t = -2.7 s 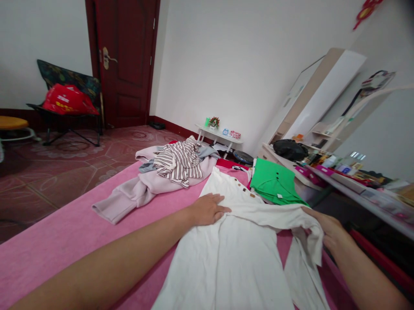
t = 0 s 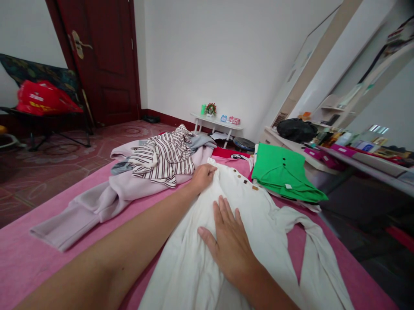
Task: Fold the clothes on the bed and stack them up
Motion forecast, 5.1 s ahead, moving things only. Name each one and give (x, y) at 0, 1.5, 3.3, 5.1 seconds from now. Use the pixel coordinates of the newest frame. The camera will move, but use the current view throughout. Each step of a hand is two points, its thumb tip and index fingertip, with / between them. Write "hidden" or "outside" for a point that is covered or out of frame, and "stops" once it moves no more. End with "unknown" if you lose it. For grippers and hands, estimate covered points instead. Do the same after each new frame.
white long-sleeved shirt: (230, 241) (226, 265) (207, 239) (212, 223)
left hand: (214, 173)/(218, 171) (223, 221)/(223, 221) (197, 149)/(192, 144) outside
right hand: (201, 228)/(214, 203) (357, 242)/(367, 244) (223, 260)/(216, 231) (233, 189)/(231, 176)

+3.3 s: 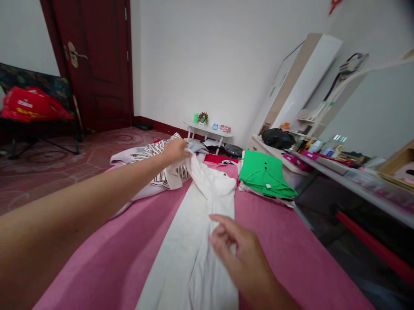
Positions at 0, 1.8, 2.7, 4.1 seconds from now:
white long-sleeved shirt: (201, 232) (205, 217) (204, 234) (200, 242)
left hand: (191, 155)/(187, 151) (235, 283)/(245, 290) (217, 207)/(216, 190) (217, 214)/(220, 198)
right hand: (212, 235)/(208, 219) (222, 189)/(221, 179) (226, 183)/(224, 182) (218, 195)/(215, 186)

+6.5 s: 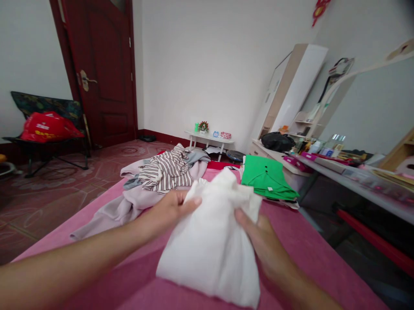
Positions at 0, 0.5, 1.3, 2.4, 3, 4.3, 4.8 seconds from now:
white long-sleeved shirt: (213, 237) (211, 220) (234, 164) (212, 210) (213, 208) stops
left hand: (203, 190)/(203, 201) (199, 190)/(196, 191) (218, 158)/(205, 137) (220, 196)/(219, 192) (218, 186)/(217, 177) (213, 232)/(208, 197) (204, 206)/(192, 203)
right hand: (235, 200)/(227, 195) (227, 194)/(229, 188) (249, 165)/(256, 160) (218, 201)/(216, 189) (215, 168)/(216, 164) (222, 204)/(235, 200) (224, 206)/(233, 196)

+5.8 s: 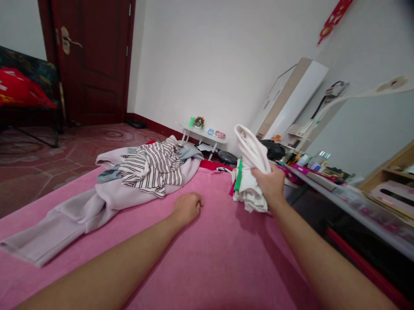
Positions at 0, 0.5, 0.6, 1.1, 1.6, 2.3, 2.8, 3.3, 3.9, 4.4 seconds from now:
white long-sleeved shirt: (253, 168) (257, 175) (258, 177) (259, 180) (259, 177) (263, 184) stops
striped shirt: (154, 166) (154, 166) (154, 166) (154, 166) (154, 166) (154, 166) (154, 166) (157, 166) (214, 217) (218, 227)
left hand: (196, 205)/(202, 207) (196, 204)/(203, 206) (196, 204)/(203, 206) (196, 204)/(203, 206) (196, 204)/(203, 206) (193, 210)/(201, 210) (153, 176)/(152, 158) (128, 160)/(131, 161) outside/(245, 297) (236, 264)/(230, 258)
right hand: (254, 170)/(256, 167) (256, 172)/(262, 174) (265, 170)/(262, 178) (266, 174)/(275, 171) (250, 178)/(255, 173) (225, 205)/(235, 202) (229, 208)/(226, 207) (229, 209)/(226, 206) (236, 203)/(230, 206) (241, 204)/(239, 201)

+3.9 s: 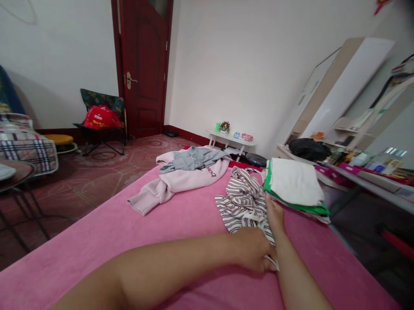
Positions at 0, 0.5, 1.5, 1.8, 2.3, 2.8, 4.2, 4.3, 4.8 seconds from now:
striped shirt: (246, 205) (250, 214) (250, 173) (263, 173) (242, 206) (220, 181) (226, 208) (223, 211) (222, 214)
left hand: (276, 275)/(277, 267) (266, 235)/(262, 233) (192, 145)/(193, 146) (189, 135)/(190, 140) (251, 210)/(260, 189) (194, 145)/(193, 144) (196, 152)/(191, 150) (196, 163)/(193, 159) (203, 172)/(200, 166)
right hand: (266, 197)/(261, 200) (271, 197)/(269, 196) (319, 186)/(318, 181) (349, 189)/(349, 184) (269, 173)/(270, 173) (207, 217)/(206, 194) (285, 181)/(297, 178) (268, 189)/(270, 188) unknown

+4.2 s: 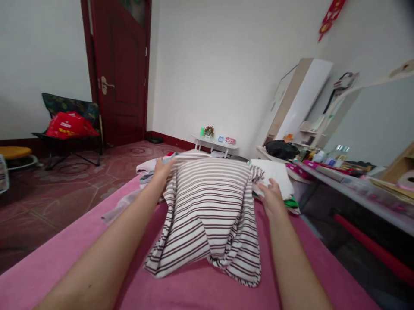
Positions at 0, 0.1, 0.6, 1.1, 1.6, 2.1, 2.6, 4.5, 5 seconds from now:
striped shirt: (208, 211) (207, 213) (205, 217) (207, 214) (208, 208) (209, 200) (213, 199) (196, 253) (207, 237)
left hand: (177, 158)/(172, 157) (178, 169)/(174, 166) (184, 177)/(182, 171) (204, 175)/(209, 175) (186, 286)/(191, 282) (186, 217)/(195, 216) (171, 194)/(174, 190) (175, 189)/(177, 178) (176, 185)/(174, 175)
right hand: (258, 179)/(268, 175) (245, 188)/(248, 187) unknown

